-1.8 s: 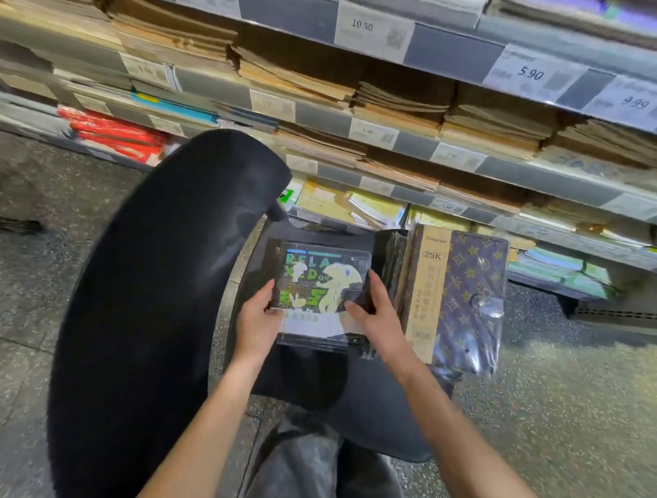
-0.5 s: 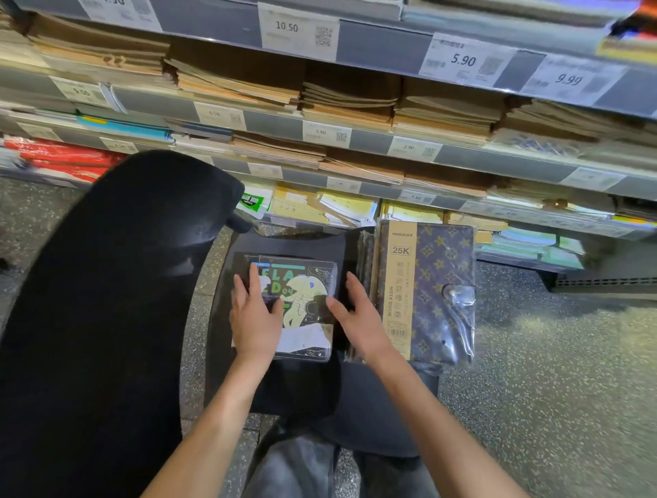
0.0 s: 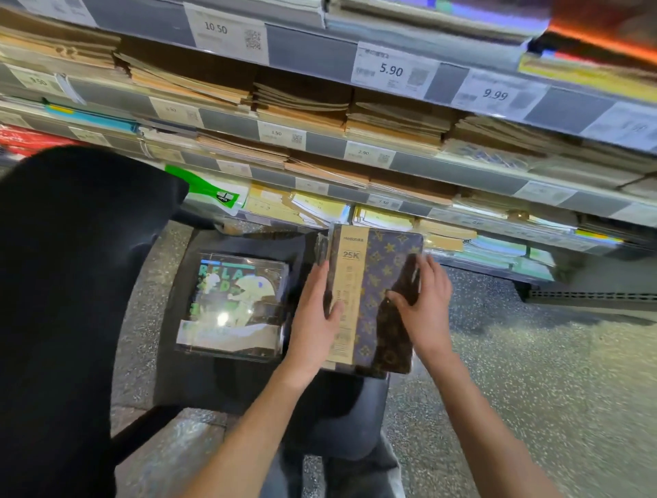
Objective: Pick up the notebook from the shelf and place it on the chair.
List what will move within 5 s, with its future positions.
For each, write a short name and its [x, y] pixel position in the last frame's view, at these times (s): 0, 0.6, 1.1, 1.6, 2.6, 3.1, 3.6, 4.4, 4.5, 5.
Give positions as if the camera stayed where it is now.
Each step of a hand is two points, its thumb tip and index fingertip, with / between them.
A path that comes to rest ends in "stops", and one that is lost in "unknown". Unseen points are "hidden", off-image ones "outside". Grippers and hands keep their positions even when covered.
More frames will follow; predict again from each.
brown notebook with gold monogram pattern: [372, 299] [359, 304] [356, 308] [359, 316] hidden hidden hidden hidden hidden hidden
left hand: [344, 298]/[326, 256] [334, 311]/[308, 274] [330, 315]/[309, 277] [351, 280]/[346, 237] unknown
right hand: [389, 291]/[416, 254] [375, 300]/[408, 267] [369, 305]/[400, 273] [395, 278]/[407, 248] unknown

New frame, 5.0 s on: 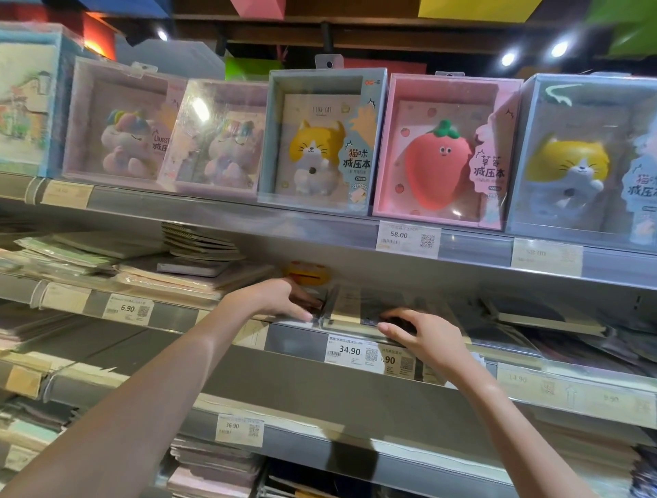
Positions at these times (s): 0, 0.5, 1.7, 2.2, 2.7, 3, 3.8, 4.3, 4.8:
green and black RELAXED cartoon notebook: [293, 308] [295, 305] [386, 312] [391, 310] [387, 307] [391, 308] [370, 308] [340, 350] [287, 413]
dark checkered notebook with tan strap: [361, 311] [361, 311] [361, 311] [361, 311] [371, 321] [375, 321] [364, 331] [332, 275] [287, 294]
left hand: [315, 316]/[294, 314] [318, 284]/[313, 301] [354, 299]/[334, 311] [361, 300]/[340, 310] [355, 295]/[345, 290] [367, 294]/[342, 283] [337, 303]/[332, 276] [313, 393]/[297, 318] [263, 459]/[247, 365]
right hand: [378, 320]/[380, 310] [378, 321]/[380, 310] [473, 326]/[474, 332] [412, 324]/[416, 303] [406, 316]/[410, 300] [406, 318]/[409, 300] [404, 294]/[399, 285] [350, 301]/[367, 267] [318, 333]/[330, 299]

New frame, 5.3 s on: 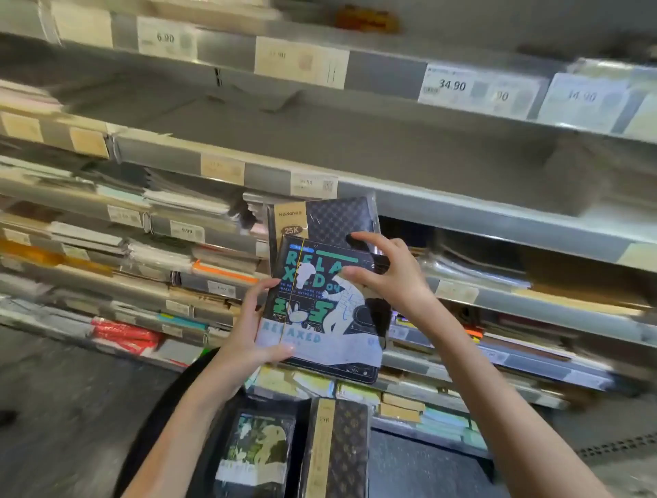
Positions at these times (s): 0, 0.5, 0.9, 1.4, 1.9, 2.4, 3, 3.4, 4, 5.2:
green and black RELAXED cartoon notebook: [324, 308] [318, 425] [340, 455] [340, 452] [279, 437] [257, 442] [260, 442] [269, 447] [269, 447] hidden
dark checkered notebook with tan strap: [326, 223] [320, 371] [340, 408] [341, 408] [342, 444] [342, 444] [342, 444] [342, 444] [342, 444] hidden
left hand: [299, 352]/[283, 281] [300, 467]/[287, 400] [317, 491]/[313, 429] [323, 490]/[313, 429] [269, 448]/[249, 417] [249, 452]/[230, 423] [253, 444]/[241, 416] [290, 402]/[285, 377] [339, 313]/[336, 286] [468, 141]/[473, 111]
right hand: [344, 269]/[351, 233] [325, 401]/[335, 379] [349, 436]/[357, 418] [348, 430]/[362, 403] [289, 414]/[298, 394] [266, 427]/[278, 400] [275, 419]/[282, 395] [305, 391]/[311, 367] [354, 316]/[358, 289] [476, 153]/[480, 115]

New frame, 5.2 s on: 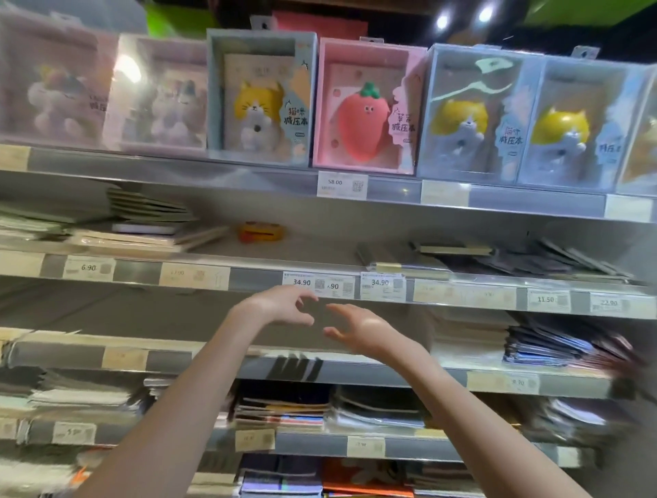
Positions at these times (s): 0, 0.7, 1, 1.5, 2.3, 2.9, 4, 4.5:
dark checkered notebook with tan strap: [453, 247] [453, 247] [445, 245] [439, 246] [413, 251] [403, 250] [385, 237] [369, 267]
dark checkered notebook with tan strap: [402, 261] [402, 261] [402, 261] [402, 261] [402, 261] [413, 267] [392, 257] [375, 319]
left hand: [315, 319]/[319, 296] [380, 268]/[380, 251] [398, 267]/[387, 254] [395, 260]/[379, 256] [401, 257]/[386, 242] [398, 259]/[380, 245] [376, 253]/[361, 215] [355, 322]/[349, 267]
right hand: [322, 327]/[325, 298] [417, 260]/[416, 245] [440, 250]/[434, 237] [433, 252]/[436, 239] [430, 240]/[427, 242] [412, 241]/[410, 243] [395, 227]/[393, 226] [380, 262]/[379, 246]

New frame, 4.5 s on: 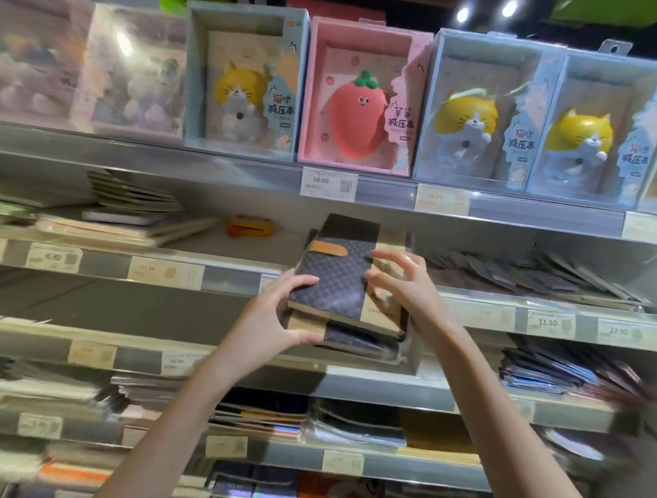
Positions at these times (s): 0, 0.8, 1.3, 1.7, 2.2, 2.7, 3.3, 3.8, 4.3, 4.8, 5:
dark checkered notebook with tan strap: [350, 277] [310, 372] outside outside outside outside outside outside outside outside outside
dark checkered notebook with tan strap: [349, 340] hidden hidden hidden hidden hidden outside outside outside stops
left hand: [328, 340]/[326, 278] [289, 420]/[293, 371] outside outside outside outside outside outside outside outside outside
right hand: [364, 271]/[365, 254] [325, 336]/[343, 298] [261, 488]/[277, 438] outside outside outside outside outside outside outside outside

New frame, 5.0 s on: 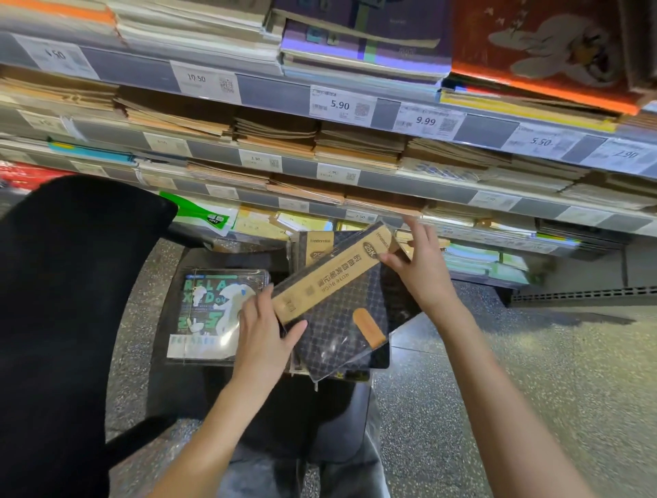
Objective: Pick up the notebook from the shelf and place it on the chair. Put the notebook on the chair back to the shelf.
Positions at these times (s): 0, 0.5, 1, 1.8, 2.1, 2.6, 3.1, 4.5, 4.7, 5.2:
dark checkered notebook with tan strap: [344, 300] [351, 302] [348, 301] [346, 300] [347, 301] [354, 296] [381, 226] hidden hidden hidden
left hand: [303, 317]/[270, 282] [328, 315]/[295, 270] [341, 315]/[300, 260] [334, 341]/[300, 299] [334, 341]/[309, 303] [340, 344]/[311, 303] [353, 288]/[307, 231] unknown
right hand: [378, 253]/[401, 215] [377, 267]/[417, 225] [363, 264]/[391, 229] [359, 258]/[377, 247] [362, 259]/[370, 252] [374, 254]/[381, 248] [423, 156]/[423, 150] unknown

